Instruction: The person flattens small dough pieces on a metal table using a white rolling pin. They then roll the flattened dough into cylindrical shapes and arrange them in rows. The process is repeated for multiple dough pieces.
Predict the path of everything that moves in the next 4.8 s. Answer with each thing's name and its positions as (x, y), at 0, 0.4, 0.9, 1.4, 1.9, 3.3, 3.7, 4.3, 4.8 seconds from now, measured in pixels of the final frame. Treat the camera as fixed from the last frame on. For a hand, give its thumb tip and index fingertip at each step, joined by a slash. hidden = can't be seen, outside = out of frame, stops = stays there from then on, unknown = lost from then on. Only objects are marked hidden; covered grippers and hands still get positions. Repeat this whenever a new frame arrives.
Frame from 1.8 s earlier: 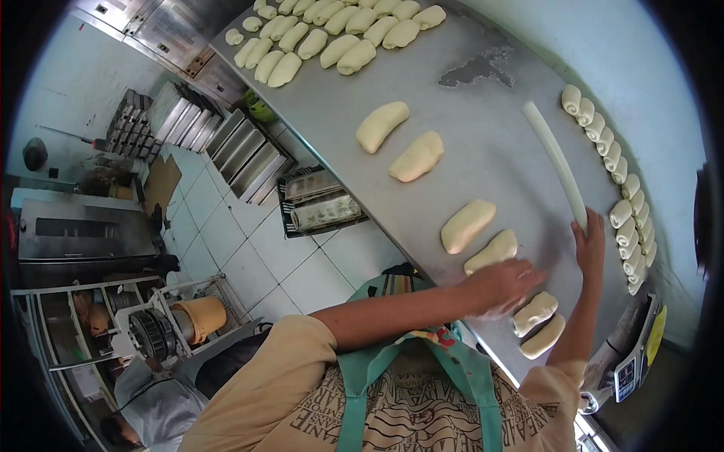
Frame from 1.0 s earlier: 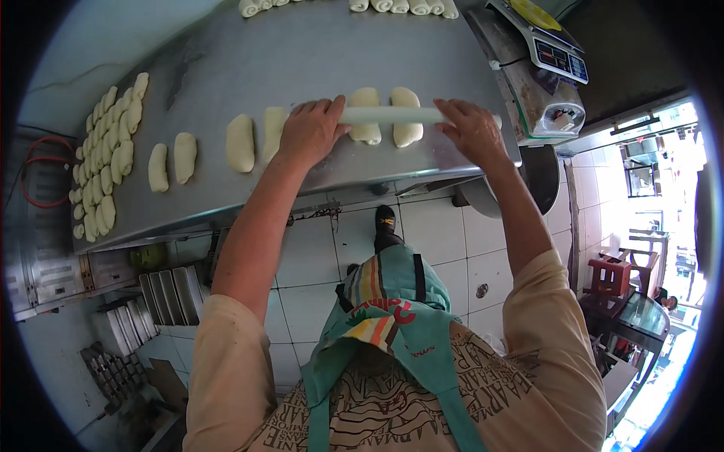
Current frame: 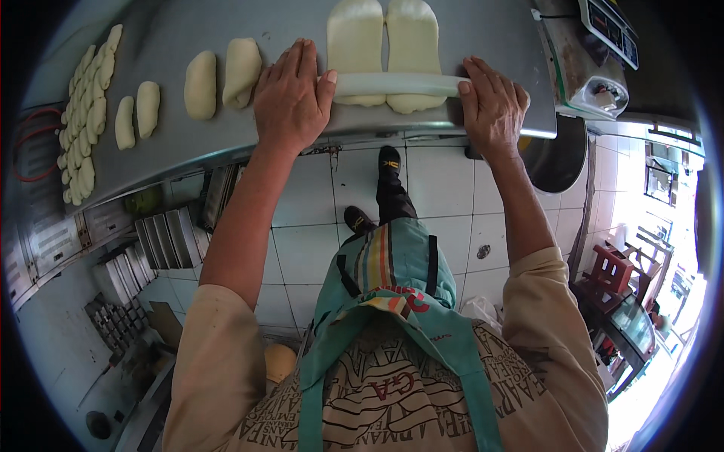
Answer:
white rolling pin: (394, 84) (400, 109) (408, 116) (391, 13) outside (262, 54) (258, 89) (261, 131) (259, 133)
pale dough piece: (241, 72) (241, 72) (241, 72) (241, 72) (241, 72) (268, 69) (257, 69) (253, 86) (246, 81)
pale dough piece: (200, 85) (200, 85) (200, 85) (200, 85) (200, 85) (223, 83) (215, 84) (212, 102) (207, 95)
left hand: (329, 73)/(310, 43) (329, 118)/(315, 84) (325, 121)/(314, 85) outside outside (202, 44)/(186, 26) (197, 83)/(192, 66) (209, 157)/(197, 131) (200, 150)/(190, 131)
right hand: (463, 83)/(469, 62) (468, 122)/(477, 98) (481, 129)/(489, 106) outside outside (311, 14)/outside (321, 51)/(330, 33) (349, 126)/(343, 97) (356, 127)/(348, 103)

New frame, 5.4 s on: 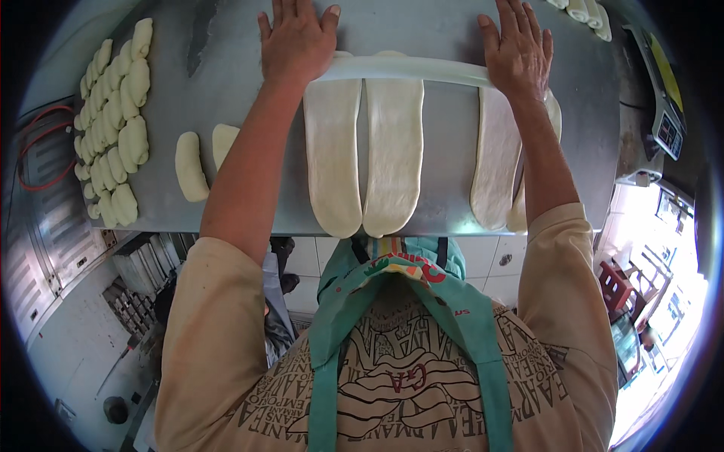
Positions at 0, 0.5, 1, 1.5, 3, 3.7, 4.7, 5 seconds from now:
white rolling pin: (409, 68) (374, 53) (238, 132) (247, 145) (265, 207) (257, 71) (242, 22) (242, 22)
pale dough piece: (224, 145) (224, 145) (224, 145) (263, 144) (264, 149) (258, 145) (216, 172) (216, 172)
pale dough piece: (190, 166) (190, 166) (190, 166) (207, 158) (209, 170) (214, 157) (201, 163) (150, 148)
left hand: (322, 15)/outside outside (173, 167)/(159, 135) (193, 140)/(178, 112) (210, 222)/(201, 215) (183, 47)/(166, 34) (180, 110)/(181, 103) (101, 124)/(106, 104)
right hand: (488, 24)/outside (480, 44)/(479, 18) (310, 145)/(316, 107) (278, 120)/(294, 76) (340, 217)/(324, 208) (306, 2)/outside (188, 110)/(193, 98) (111, 120)/(115, 103)

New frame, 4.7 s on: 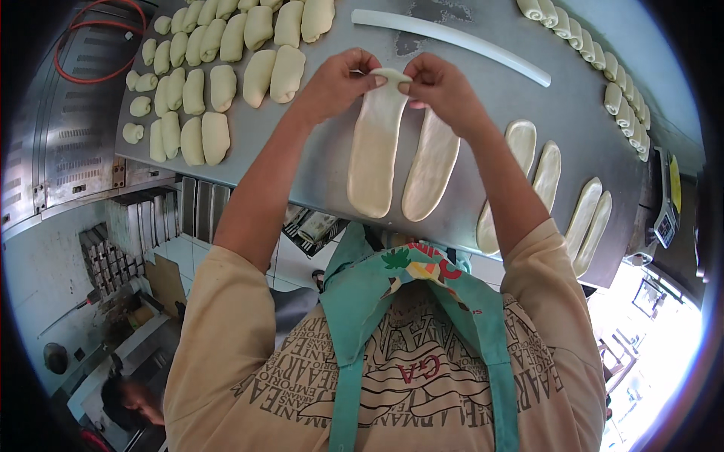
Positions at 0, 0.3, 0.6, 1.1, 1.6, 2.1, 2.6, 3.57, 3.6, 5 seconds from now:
pale dough piece: (511, 169) (511, 169) (511, 169) (511, 169) (511, 169) (511, 169) (511, 169) (511, 169) (509, 192) (495, 170)
pale dough piece: (432, 162) (432, 162) (432, 162) (432, 162) (432, 162) (436, 157) (481, 84) (441, 136) stops
pale dough piece: (376, 144) (383, 97) (394, 70) (389, 119) stops
left hand: (382, 80)/(379, 73) (381, 27)/(381, 13) (377, 106)/(383, 91) (358, 187)/(371, 174) (356, 207)/(370, 189) (444, 95)/(442, 85) (446, 104)/(459, 86) (477, 144)/(490, 128) (488, 138)/(499, 122) (444, 219)/(465, 205)
right hand: (399, 87)/(404, 79) (415, 40)/(405, 27) (420, 113)/(406, 97) (381, 200)/(385, 171) (405, 216)/(396, 192) (464, 105)/(463, 101) (494, 121)/(493, 99) (535, 141)/(541, 131) (533, 137)/(540, 127) (469, 232)/(472, 205)

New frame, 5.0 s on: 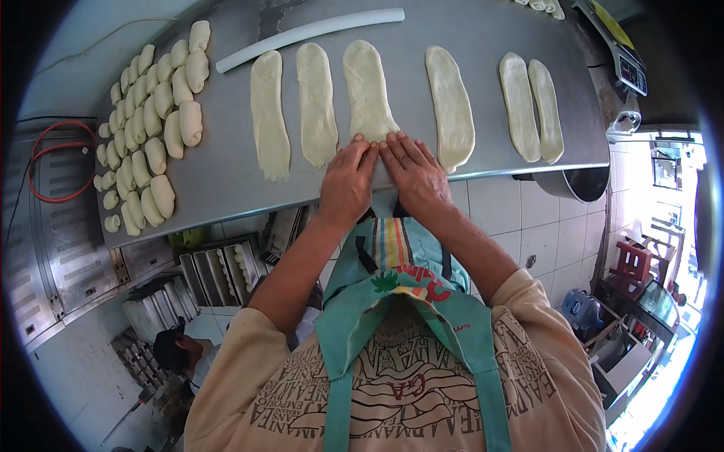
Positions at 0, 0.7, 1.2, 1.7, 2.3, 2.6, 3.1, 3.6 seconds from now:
pale dough piece: (450, 110) (450, 110) (450, 110) (452, 99) (504, 51) outside (438, 69) (460, 70)
pale dough piece: (369, 95) (370, 95) (364, 89) (392, 88) stops
left hand: (365, 170)/(375, 146) (378, 178)/(375, 159) (383, 177)/(376, 146) (411, 106)/(403, 78) (441, 29)/(438, 26) outside (421, 143)/(429, 126) (445, 142)/(452, 121)
right hand: (400, 171)/(385, 144) (359, 50)/(358, 38) (349, 44)/(351, 37) (436, 55)/(436, 44) (456, 33)/(445, 32) outside (446, 145)/(435, 121) (488, 131)/(475, 117)

